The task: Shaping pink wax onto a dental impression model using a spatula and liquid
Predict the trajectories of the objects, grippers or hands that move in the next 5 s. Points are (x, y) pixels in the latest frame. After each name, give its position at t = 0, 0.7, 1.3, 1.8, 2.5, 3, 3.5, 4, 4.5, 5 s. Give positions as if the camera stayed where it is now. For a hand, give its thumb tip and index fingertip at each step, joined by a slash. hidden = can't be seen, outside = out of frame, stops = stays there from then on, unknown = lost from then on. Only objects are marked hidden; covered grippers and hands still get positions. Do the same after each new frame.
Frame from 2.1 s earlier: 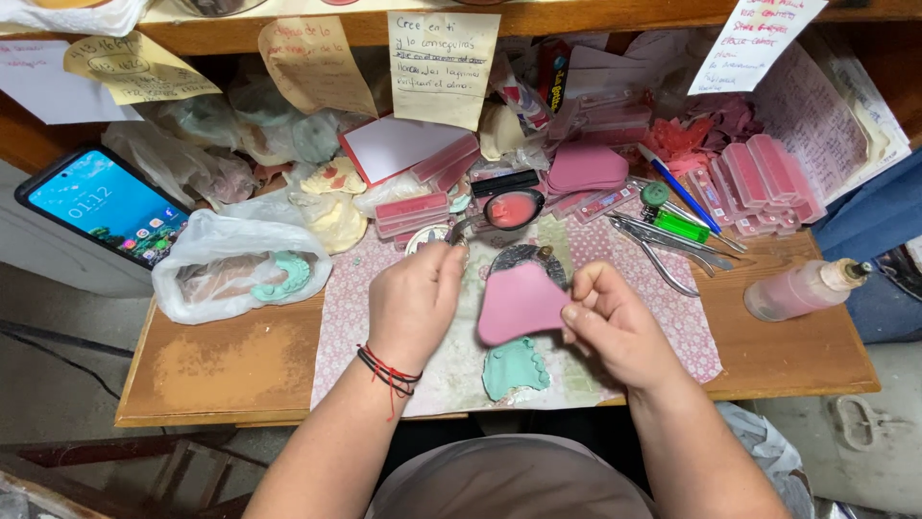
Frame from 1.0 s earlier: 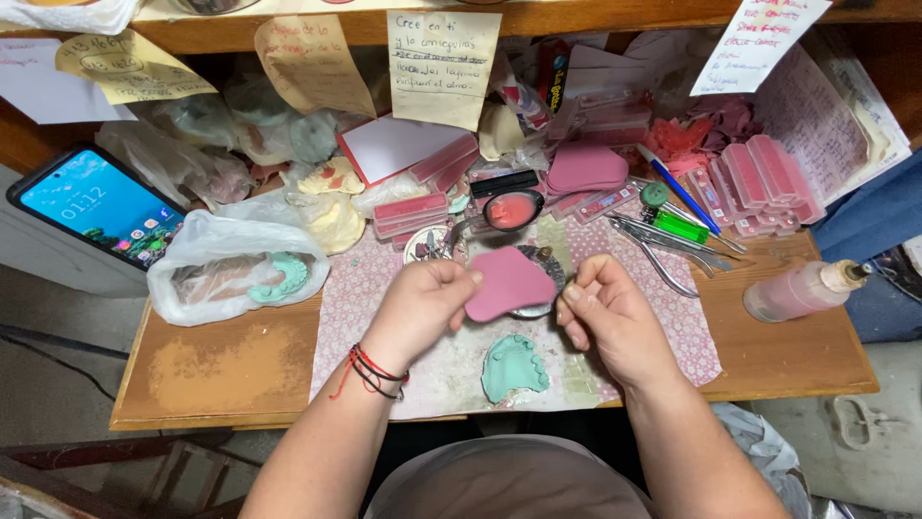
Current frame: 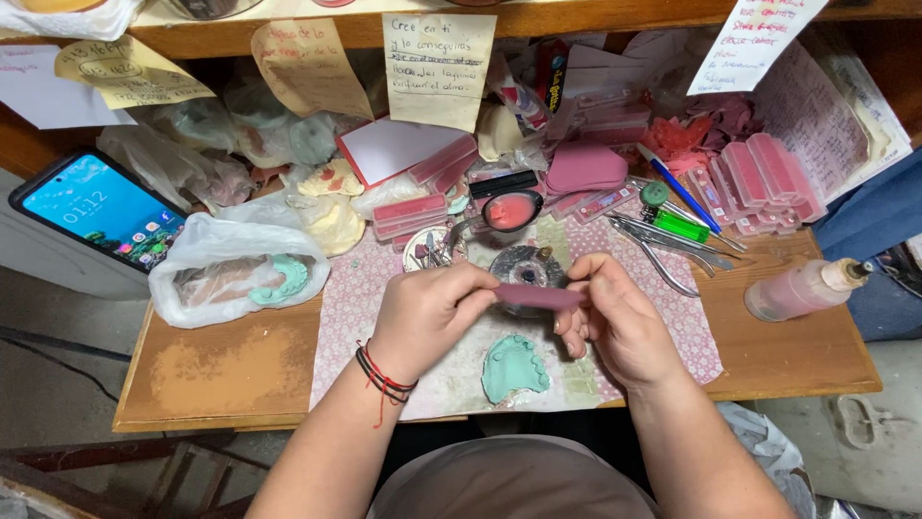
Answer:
pink wax sheet: (537, 297) (553, 270) (509, 301) (497, 287) (558, 258) (562, 258) (520, 298) (511, 284) (533, 276) (547, 280)
left hand: (492, 291)/(496, 288) (480, 278)/(481, 271) (476, 281)/(485, 293) (469, 270)/(475, 284) (491, 290)/(497, 273) (477, 276)/(471, 265) (491, 291)/(497, 310) (484, 281)/(487, 297) (491, 284)/(494, 281) (484, 283)/(495, 272)
right hand: (593, 281)/(575, 273) (588, 274)/(602, 266) (561, 291)/(572, 280) (569, 283)/(583, 278) (590, 273)/(605, 265) (592, 274)/(607, 269) (556, 304)/(570, 294) (580, 276)/(591, 275) (587, 279)/(572, 273) (588, 277)/(601, 263)

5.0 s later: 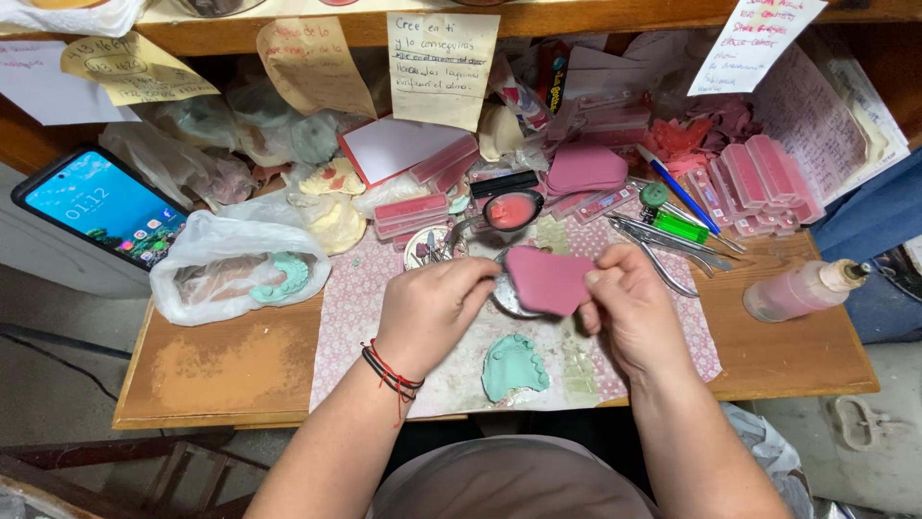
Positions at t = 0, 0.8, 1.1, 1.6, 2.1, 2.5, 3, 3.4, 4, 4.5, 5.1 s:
pink wax sheet: (547, 280) (535, 286) (523, 288) (546, 272) (528, 258) (516, 272) (565, 270) (530, 255) (537, 290) (549, 259) (522, 286)
left hand: (486, 282)/(496, 271) (481, 272)/(478, 258) (481, 269)/(486, 255) (501, 286)/(512, 283) (489, 270)/(483, 276) (480, 279)/(483, 281) (519, 288)/(517, 293) (491, 270)/(486, 273) (494, 297)/(494, 303) (507, 276)/(501, 280) (481, 286)/(484, 292)
right hand: (589, 278)/(601, 264) (573, 283)/(585, 270) (564, 283)/(572, 258) (597, 278)/(587, 275) (581, 282)/(580, 279) (569, 297)/(561, 292) (621, 286)/(617, 286) (582, 278)/(581, 277) (594, 316)/(589, 313) (603, 270)/(606, 277) (571, 302)/(569, 298)

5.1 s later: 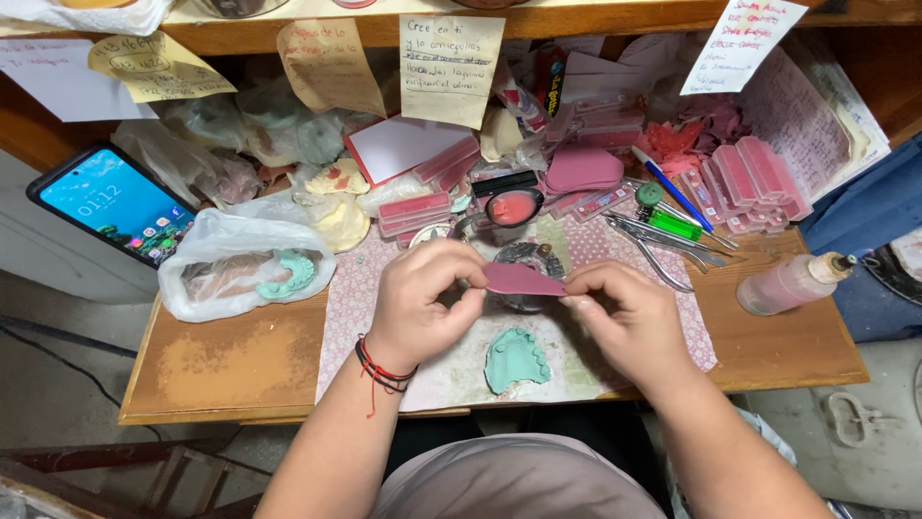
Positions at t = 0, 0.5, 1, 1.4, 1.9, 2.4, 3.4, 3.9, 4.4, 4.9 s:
pink wax sheet: (521, 280) (532, 279) (553, 278) (538, 274) (517, 259) (536, 272) (534, 282) (549, 259) (513, 259) (515, 275)
left hand: (482, 280)/(485, 285) (491, 273)/(484, 267) (481, 269)/(471, 268) (487, 270)/(479, 257) (481, 258)/(483, 237) (503, 283)/(512, 282) (494, 285)/(502, 289) (506, 273)/(507, 275) (469, 259)/(477, 264) (477, 266)/(474, 250)
right hand: (569, 296)/(566, 292) (574, 262)/(593, 250) (596, 263)/(619, 255) (582, 262)/(606, 251) (560, 260)/(562, 232) (588, 274)/(583, 272) (587, 301)/(585, 298) (604, 268)/(605, 267) (563, 280)/(563, 279) (556, 258)/(569, 244)

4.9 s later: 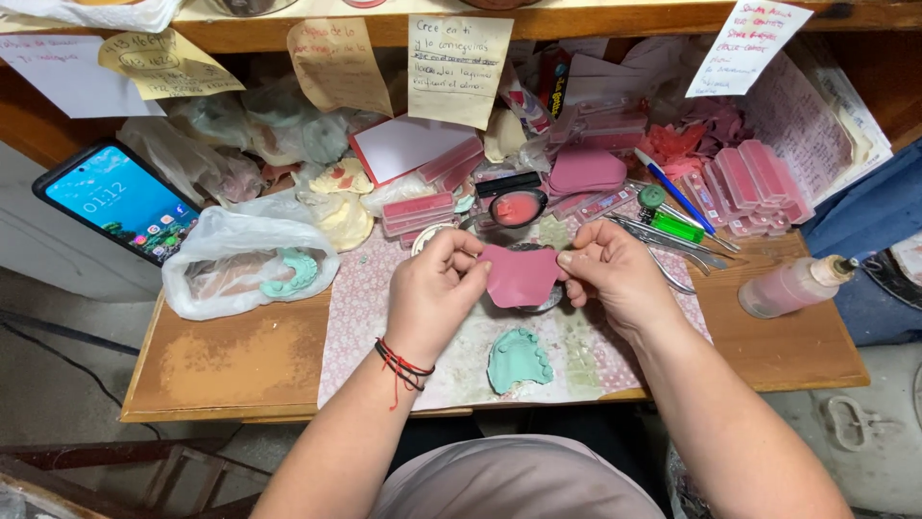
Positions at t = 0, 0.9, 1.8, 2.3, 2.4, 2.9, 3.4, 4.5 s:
pink wax sheet: (520, 275) (529, 268) (544, 256) (520, 260) (519, 265) (521, 285) (522, 268) (549, 263)
left hand: (483, 266)/(480, 249) (493, 267)/(505, 244) (496, 265)/(501, 268) (481, 262)/(481, 260) (480, 261)/(477, 258) (484, 268)/(480, 263) (486, 259)/(484, 232) (500, 268)/(503, 271)
right hand: (561, 259)/(573, 245) (572, 277)/(575, 264) (596, 263)/(591, 262) (565, 275)/(565, 270) (563, 275)/(566, 262) (555, 267)/(581, 260) (565, 274)/(579, 238) (599, 273)/(593, 273)

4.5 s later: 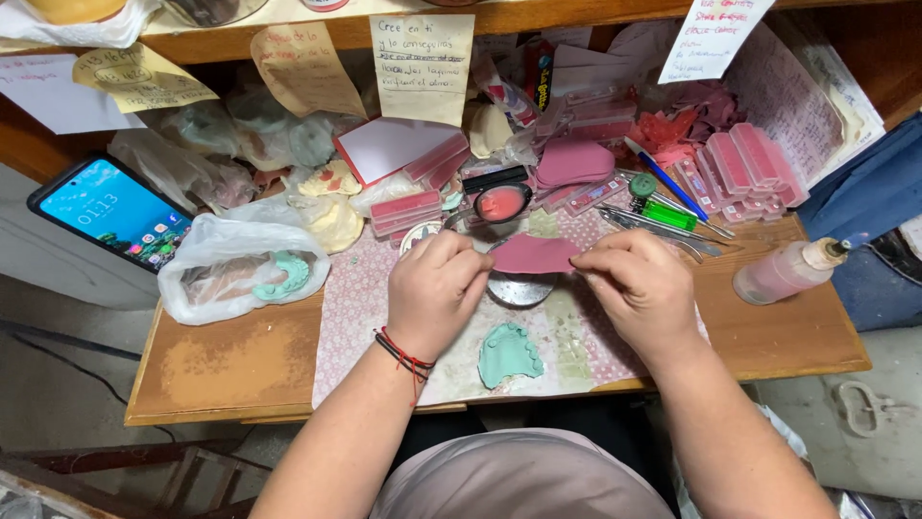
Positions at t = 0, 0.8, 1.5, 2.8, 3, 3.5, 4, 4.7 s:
pink wax sheet: (533, 255) (514, 306) (510, 342) (510, 341) (510, 340) (510, 344) (526, 370) (531, 382)
mint green dental model: (510, 355) (510, 355) (510, 355) (510, 355) (511, 356) (512, 358) (513, 360) (529, 369)
left hand: (485, 263)/(487, 265) (466, 317)/(473, 317) (484, 379)/(481, 382) (492, 384)/(491, 380) (492, 394)/(499, 360) (500, 361)/(487, 343) (507, 379)/(509, 336) (518, 387)/(522, 354)
right hand: (584, 264)/(577, 264) (566, 304)/(558, 299) (554, 358)/(551, 367) (546, 363)/(541, 364) (533, 390)/(518, 360) (509, 401)/(516, 357) (526, 375)/(511, 326) (533, 370)/(525, 347)

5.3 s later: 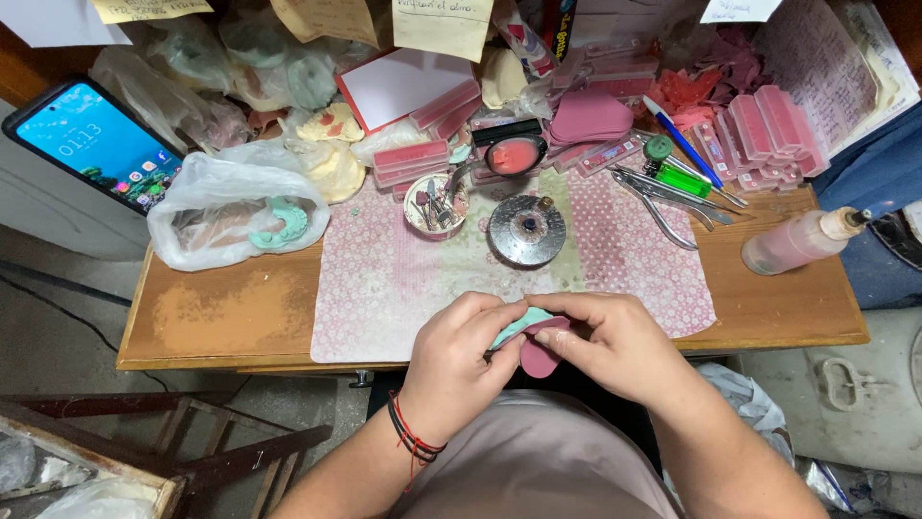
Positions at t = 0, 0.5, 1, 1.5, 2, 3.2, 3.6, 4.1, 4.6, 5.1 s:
pink wax sheet: (542, 347) (534, 335) (533, 321) (523, 307) (524, 306) (530, 331) (535, 322) (530, 331) (525, 329) (507, 304)
mint green dental model: (520, 324) (502, 314) (503, 337) (524, 343) (526, 343) (497, 304) (504, 301) (503, 307) (504, 297) (485, 273)
left hand: (518, 333)/(523, 306) (510, 323)/(512, 287) (515, 314)/(509, 268) (539, 363)/(520, 330) (542, 365)/(521, 328) (519, 318)/(524, 280) (516, 318)/(520, 279) (505, 318)/(518, 289) (513, 316)/(514, 299) (488, 290)/(509, 282)
right hand: (542, 335)/(526, 305) (558, 323)/(536, 286) (546, 357)/(538, 333) (536, 359)/(537, 328) (535, 357)/(537, 330) (557, 346)/(545, 274) (530, 315)/(527, 287) (518, 320)/(518, 293) (529, 320)/(528, 295) (755, 283)/(797, 282)

